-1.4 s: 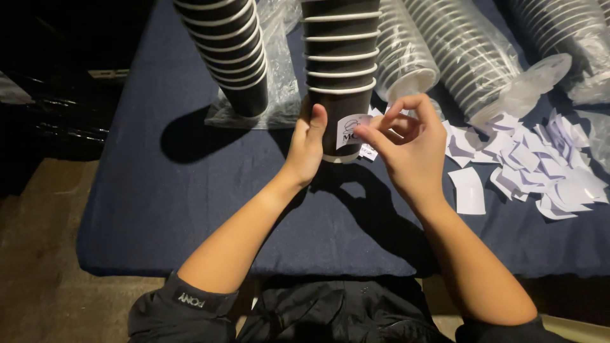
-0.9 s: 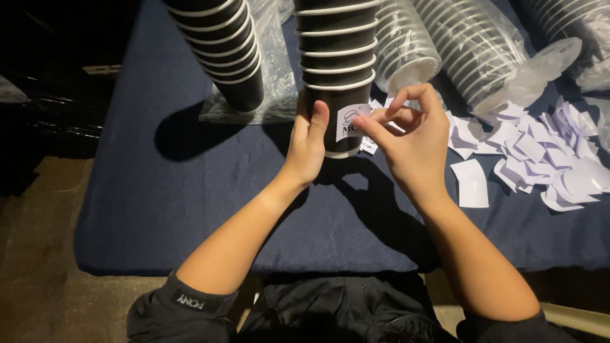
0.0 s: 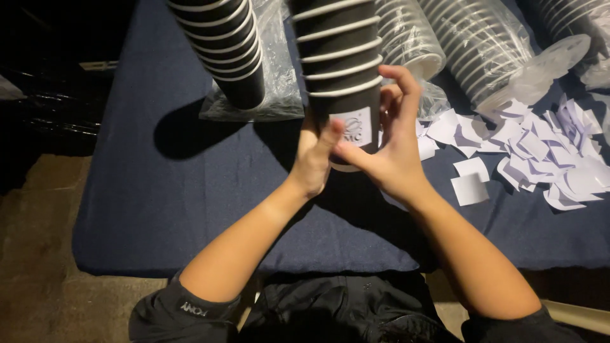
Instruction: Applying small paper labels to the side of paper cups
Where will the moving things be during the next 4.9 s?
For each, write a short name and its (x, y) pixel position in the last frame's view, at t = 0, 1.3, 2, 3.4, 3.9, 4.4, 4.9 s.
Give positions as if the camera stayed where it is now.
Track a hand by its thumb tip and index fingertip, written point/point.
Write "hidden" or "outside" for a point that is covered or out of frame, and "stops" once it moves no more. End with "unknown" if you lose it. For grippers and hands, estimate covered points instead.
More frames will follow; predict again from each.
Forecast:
short stack of black paper cups: (341, 67) (377, 107) (350, 46) (325, 51) stops
black paper cup: (348, 129) (407, 37) hidden (330, 5) stops
white MC logo label: (351, 128) (407, 31) hidden (372, 124) (362, 130) (347, 113) (349, 116)
left hand: (335, 118)/(337, 87) (461, 78)/outside (370, 125)/(298, 47) (357, 142)/(350, 123) (355, 134)/(352, 125) (356, 138)/(358, 134) (352, 143)/(360, 140)
right hand: (334, 139)/(382, 72) (350, 166)/(371, 94) (385, 98)/(389, 44) (388, 127)/(378, 126) (364, 128)/(375, 119) (361, 139)/(360, 134) (363, 143)/(363, 139)

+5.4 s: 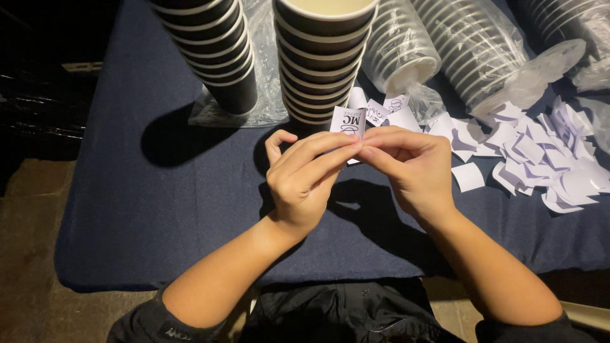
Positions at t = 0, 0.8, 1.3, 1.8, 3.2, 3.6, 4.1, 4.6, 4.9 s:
short stack of black paper cups: (320, 59) (320, 59) (320, 59) (320, 59) (320, 59) (320, 59) (346, 57) (339, 61) (341, 60)
black paper cup: hidden hidden hidden hidden hidden (316, 136) (334, 125) (339, 129) (340, 130)
white MC logo label: (348, 122) (346, 123) (344, 119) (343, 119) (355, 137) (387, 115) (348, 136) (352, 132) (353, 131)
left hand: (349, 149)/(361, 149) (346, 148)/(360, 146) (345, 145)/(359, 143) (346, 143)/(359, 143) (336, 130)/(338, 128) (330, 118)/(268, 79) (335, 98)/(328, 84) (330, 105)/(331, 87) (330, 107)/(329, 85)
right hand: (359, 150)/(363, 145) (356, 148)/(357, 142) (356, 146)/(358, 139) (356, 145)/(357, 139) (385, 140)/(391, 118) (389, 115)/(393, 115) (361, 129)/(364, 133) (363, 125)/(366, 127) (363, 125)/(367, 126)

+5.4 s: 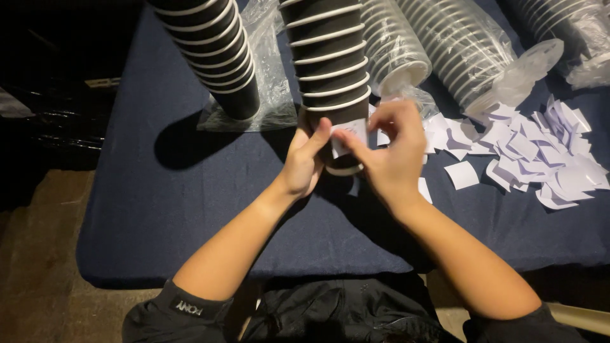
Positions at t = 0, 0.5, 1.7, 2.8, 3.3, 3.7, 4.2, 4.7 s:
short stack of black paper cups: (330, 71) (323, 74) (375, 56) (430, 52) (379, 58) (328, 52) (329, 57) (323, 47)
white MC logo label: (349, 137) (352, 144) (348, 161) hidden hidden hidden hidden hidden
left hand: (324, 115)/(332, 95) (314, 124)/(340, 101) (355, 174)/(328, 103) unknown
right hand: (338, 129)/(384, 104) (328, 137)/(382, 85) (332, 121)/(370, 48) (395, 113)/(413, 24) (351, 100)/outside (316, 145)/(357, 55) (321, 131)/(329, 75) (350, 155)/(347, 154)

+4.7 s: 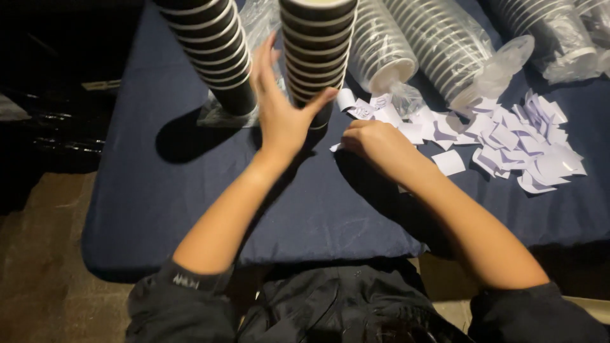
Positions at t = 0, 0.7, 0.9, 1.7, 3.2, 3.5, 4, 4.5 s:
white MC logo label: (337, 148) (339, 107) (338, 102) (335, 107) (347, 142) (341, 115) (345, 117) (378, 94)
white label backing paper: hidden hidden hidden hidden (352, 150) (374, 130) (356, 125) (356, 125)
left hand: (327, 87)/(271, 42) (342, 124)/(348, 120) (339, 123)/(349, 118) (339, 131)/(350, 124) (345, 143)/(353, 142) (327, 122)/(330, 117) (332, 118)/(332, 105) (340, 114)/(303, 81)
right hand: (345, 147)/(342, 147) (349, 125)/(346, 125) (354, 125)/(351, 123) (348, 130)/(349, 128) (360, 138)/(357, 142) (392, 123)/(392, 120) (353, 127)/(358, 116) (385, 93)/(386, 98)

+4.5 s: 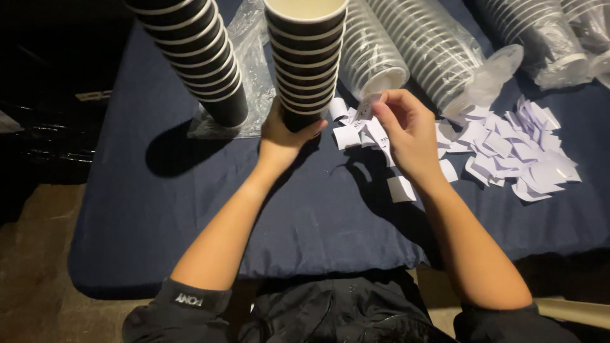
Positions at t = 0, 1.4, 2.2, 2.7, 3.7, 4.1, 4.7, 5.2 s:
short stack of black paper cups: (305, 59) (288, 67) (284, 76) (307, 70) (320, 72) (323, 78) (311, 80) (306, 91)
white MC logo label: (367, 107) (357, 165) (317, 190) (339, 146) (339, 143) (346, 153) (341, 146) (323, 152)
left hand: (331, 125)/(292, 92) (304, 99)/(277, 77) (257, 110)/(259, 104) (310, 104)/(320, 98) (315, 123)/(316, 97) (334, 137)/(330, 105) (352, 159)/(339, 114) (349, 166)/(311, 101)
right hand: (375, 104)/(376, 109) (359, 140)/(357, 149) (329, 168)/(327, 169) (350, 135)/(356, 137) (340, 131)/(360, 135) (371, 120)/(375, 103) (365, 142)/(369, 89) (338, 176)/(361, 76)

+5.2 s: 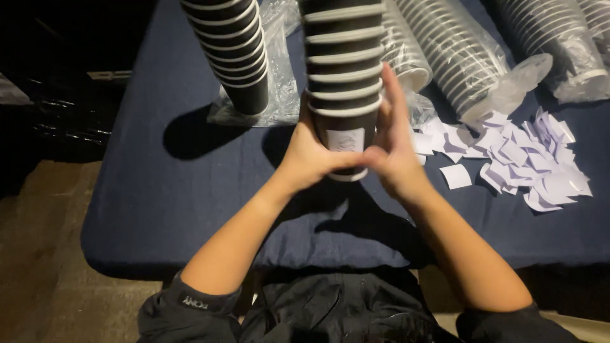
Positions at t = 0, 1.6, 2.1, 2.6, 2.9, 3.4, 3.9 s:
short stack of black paper cups: (345, 76) outside outside outside outside outside outside
tall stack of black paper cups: (232, 52) (222, 2) (349, 26) (369, 33) (432, 67) (438, 107) (451, 101)
empty clear plastic sleeve: (282, 78) (282, 78) (282, 78) (282, 78) (282, 78) (295, 63) (308, 44)
left hand: (368, 159)/(335, 92) (275, 58)/(177, 6) (327, 102)/(291, 24) (357, 101)/(317, 14) (386, 149)/(368, 38) (297, 122)/(292, 124) (314, 106)/(331, 101)
right hand: (362, 164)/(390, 70) outside unknown

